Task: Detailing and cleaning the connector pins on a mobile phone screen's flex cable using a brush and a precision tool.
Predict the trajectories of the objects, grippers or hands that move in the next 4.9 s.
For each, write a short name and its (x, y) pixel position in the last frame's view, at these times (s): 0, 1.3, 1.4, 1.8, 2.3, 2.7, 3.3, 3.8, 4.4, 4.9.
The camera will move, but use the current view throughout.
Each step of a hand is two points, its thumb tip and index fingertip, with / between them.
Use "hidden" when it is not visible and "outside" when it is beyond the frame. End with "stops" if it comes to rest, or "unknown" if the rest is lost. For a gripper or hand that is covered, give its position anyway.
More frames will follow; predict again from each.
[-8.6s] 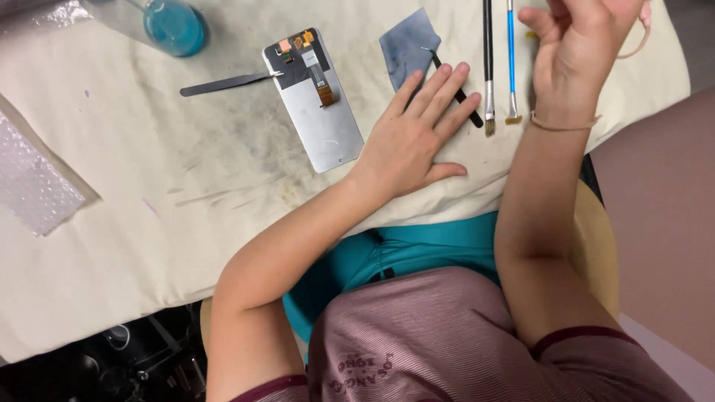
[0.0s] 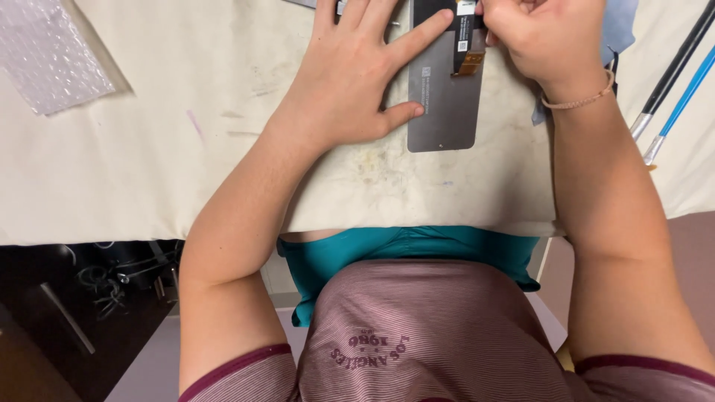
phone screen with flex cable: (446, 65) (452, 54) (452, 55) (446, 45) (443, 35) (452, 39) (446, 40) (442, 41) stops
small brush with clear glitter handle: (480, 8) outside outside outside outside outside outside outside outside (545, 1)
left hand: (424, 111)/(448, 11) (422, 146)/(456, 7) (426, 144)/(453, 4) (430, 130)/outside (430, 121)/outside (429, 122)/outside (413, 136)/(457, 48) (416, 136)/(457, 50) (416, 143)/(448, 67) (416, 148)/(448, 67)
right hand: outside/(494, 23) outside outside outside/(481, 2) outside outside/(499, 4) outside/(506, 17) outside/(482, 5) (487, 1)/(500, 31) (483, 12)/(489, 5)

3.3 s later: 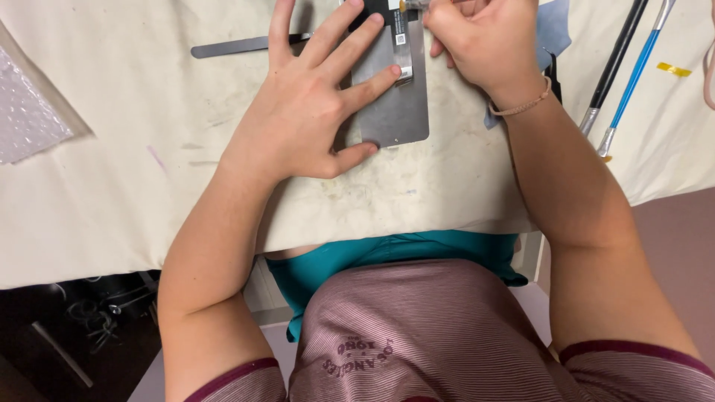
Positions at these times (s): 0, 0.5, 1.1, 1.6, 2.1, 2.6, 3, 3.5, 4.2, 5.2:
small brush with clear glitter handle: (422, 3) (448, 7) (460, 13) (484, 14) (481, 26) (487, 25) (495, 19) (495, 25) (493, 26) (486, 44)
left hand: (371, 154)/(400, 68) (374, 153)/(401, 70) (376, 159)/(396, 85) (377, 164)/(396, 85) (387, 166)/(395, 83) (384, 172)/(397, 86) (380, 172)/(397, 85) (381, 173)/(389, 96) (383, 191)/(409, 99) (384, 196)/(405, 105)
right hand: (435, 3)/(450, 31) (430, 8)/(426, 22) (431, 17)/(446, 45) (428, 28)/(432, 21) (428, 32)/(436, 27) (427, 35)/(439, 34) (440, 30)/(437, 41) (441, 43)/(443, 49) (438, 43)/(443, 42) (429, 53)/(437, 58)

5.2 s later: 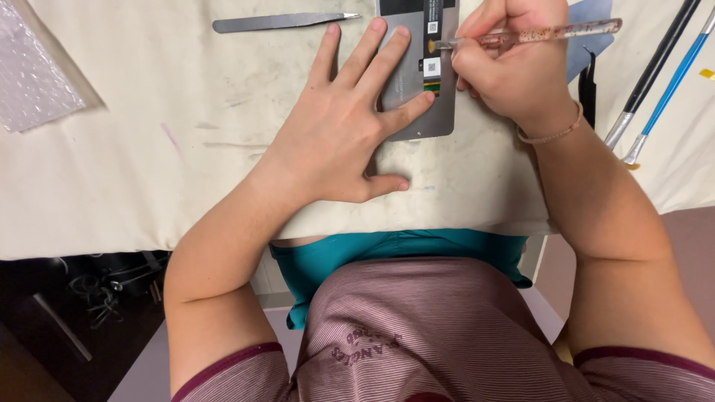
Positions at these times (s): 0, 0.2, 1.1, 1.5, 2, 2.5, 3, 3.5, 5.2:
phone screen with flex cable: (418, 49) (417, 49) (418, 52) (418, 46) (417, 48) (416, 49) (419, 50) (421, 53) (411, 63)
small brush with clear glitter handle: (525, 36) (518, 41) (518, 42) (514, 41) (517, 43) (526, 32) (523, 43) (514, 50) hidden
left hand: (403, 189)/(434, 95) (402, 190)/(433, 96) (402, 189)/(433, 97) (402, 190)/(434, 94) (401, 191)/(431, 95) (399, 188)/(433, 94) (378, 185)/(433, 100) (372, 180)/(434, 104) (403, 116)/(382, 76)
right hand: (462, 42)/(471, 47) (455, 49)/(467, 50) (459, 56)/(467, 55) (453, 58)/(466, 52) (458, 62)/(469, 59) (464, 57)/(473, 56) (462, 71)/(471, 67) (452, 72)/(459, 75) unknown

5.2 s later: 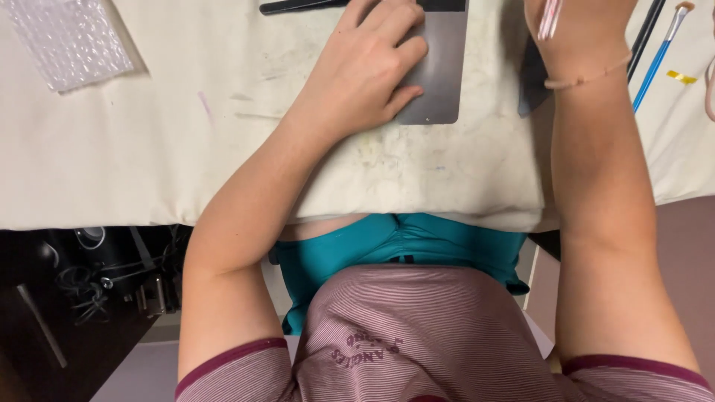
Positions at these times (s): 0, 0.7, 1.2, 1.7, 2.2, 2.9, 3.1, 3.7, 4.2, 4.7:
phone screen with flex cable: (432, 42) (430, 53) (430, 59) (431, 48) stops
left hand: (422, 93)/(407, 53) (416, 116)/outside (421, 122)/outside (424, 116)/outside (423, 115)/outside stops

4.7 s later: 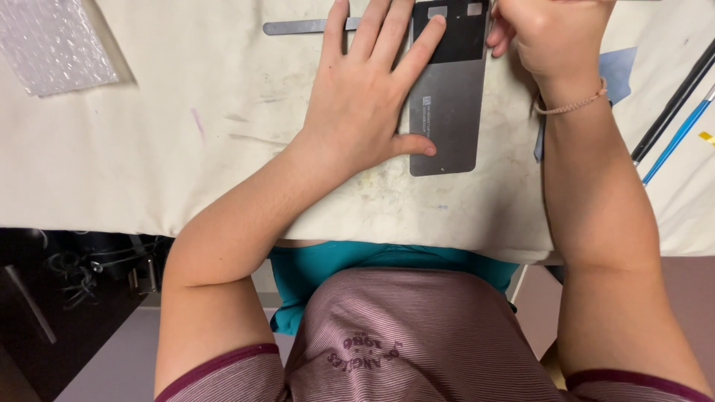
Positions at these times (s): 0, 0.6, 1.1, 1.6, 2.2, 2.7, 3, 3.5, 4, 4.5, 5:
small brush with clear glitter handle: hidden hidden outside (539, 1) (537, 2) outside (536, 0) hidden hidden hidden hidden
right hand: (505, 6)/(496, 25) (503, 1)/(494, 18) (501, 3)/(489, 17) (494, 5)/(481, 23) (487, 5)/(470, 16) outside/(465, 13) (484, 2)/(463, 13) (490, 3)/(469, 7) (497, 3)/(480, 12) outside/(493, 10) outside/(498, 11)

